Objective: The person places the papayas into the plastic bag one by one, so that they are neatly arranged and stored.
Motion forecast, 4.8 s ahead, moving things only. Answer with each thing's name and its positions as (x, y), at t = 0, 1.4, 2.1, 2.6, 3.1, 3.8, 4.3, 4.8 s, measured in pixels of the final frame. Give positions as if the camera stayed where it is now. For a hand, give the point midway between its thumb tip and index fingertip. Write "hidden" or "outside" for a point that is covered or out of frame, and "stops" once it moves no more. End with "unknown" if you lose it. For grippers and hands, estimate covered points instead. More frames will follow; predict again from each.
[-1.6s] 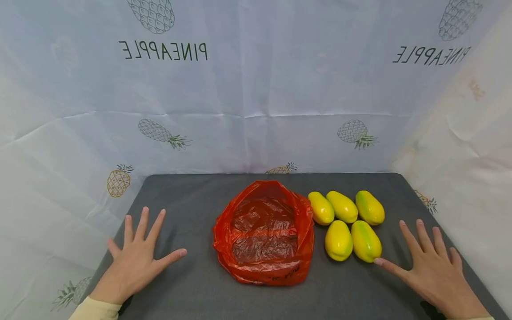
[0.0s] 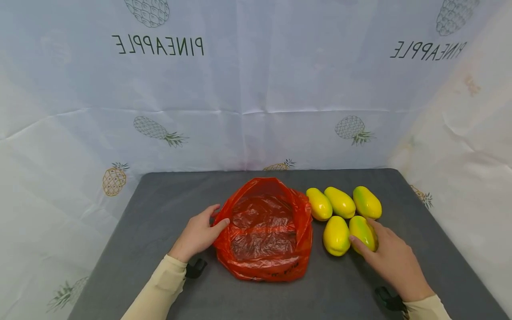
yellow papaya: (362, 234) (332, 204) (274, 200) (252, 203) (249, 207) (249, 208) (249, 208) (253, 210)
right hand: (363, 230) (332, 201) (271, 199) (247, 203) (245, 205) (245, 207) (246, 208) (257, 199)

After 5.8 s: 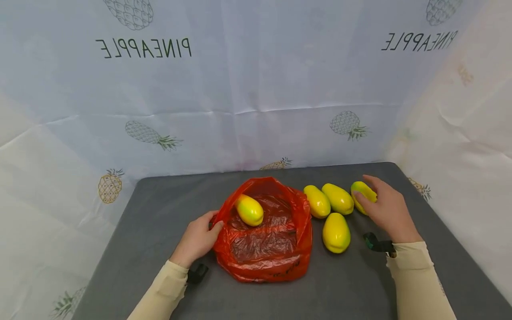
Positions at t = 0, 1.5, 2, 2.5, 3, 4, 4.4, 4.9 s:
yellow papaya: (365, 197) (365, 197) (365, 198) (370, 197) (371, 191) (332, 192) (296, 200) (253, 221)
right hand: (361, 185) (368, 192) (369, 193) (376, 191) (377, 186) (333, 188) (295, 198) (250, 220)

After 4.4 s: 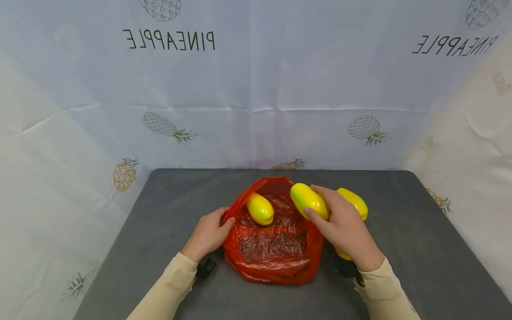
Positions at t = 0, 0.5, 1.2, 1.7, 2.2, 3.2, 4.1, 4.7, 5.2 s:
yellow papaya: (309, 203) (264, 221) (247, 234) (246, 238) (246, 240) (252, 241) stops
yellow papaya: (343, 252) (343, 252) (343, 252) (343, 252) (343, 252) (343, 252) (348, 237) (348, 238) (351, 226)
right hand: (309, 200) (261, 220) (244, 235) (242, 239) (243, 243) (290, 222) (346, 233) (348, 236) (350, 223)

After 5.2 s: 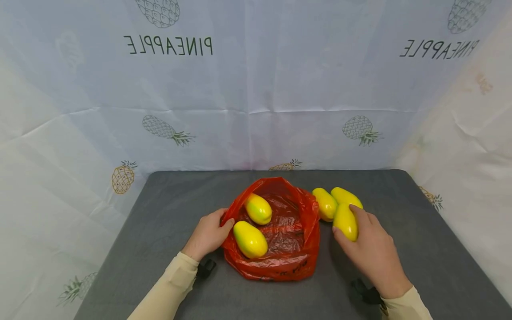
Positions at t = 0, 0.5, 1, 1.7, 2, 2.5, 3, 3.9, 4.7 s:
yellow papaya: (346, 222) (326, 201) (301, 200) (283, 202) (279, 202) (275, 202) (272, 202) (280, 204) (280, 204)
right hand: (345, 220) (324, 197) (298, 198) (279, 202) (276, 204) (272, 204) (270, 204) (294, 196) (347, 191)

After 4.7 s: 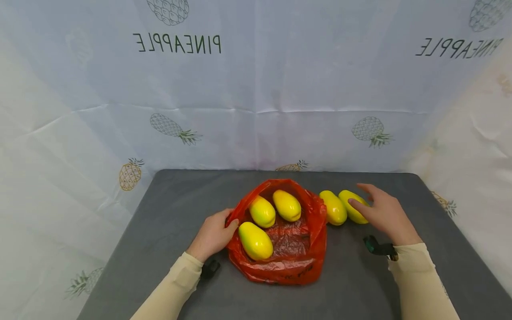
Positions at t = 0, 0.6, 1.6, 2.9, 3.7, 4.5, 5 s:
yellow papaya: (354, 206) (354, 206) (354, 205) (360, 205) (366, 202) (348, 197) (316, 202)
right hand: (356, 194) (362, 198) (357, 202) (362, 200) (370, 198) (349, 195) (316, 201)

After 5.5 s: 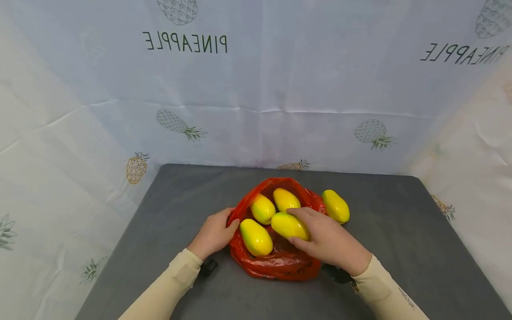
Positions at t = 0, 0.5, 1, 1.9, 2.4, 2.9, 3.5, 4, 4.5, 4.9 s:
yellow papaya: (290, 228) (288, 242) (288, 250) (291, 256) (292, 255) (293, 248) stops
right hand: (288, 228) (284, 244) (285, 253) (289, 261) (289, 259) (311, 215) (339, 195) (337, 199) stops

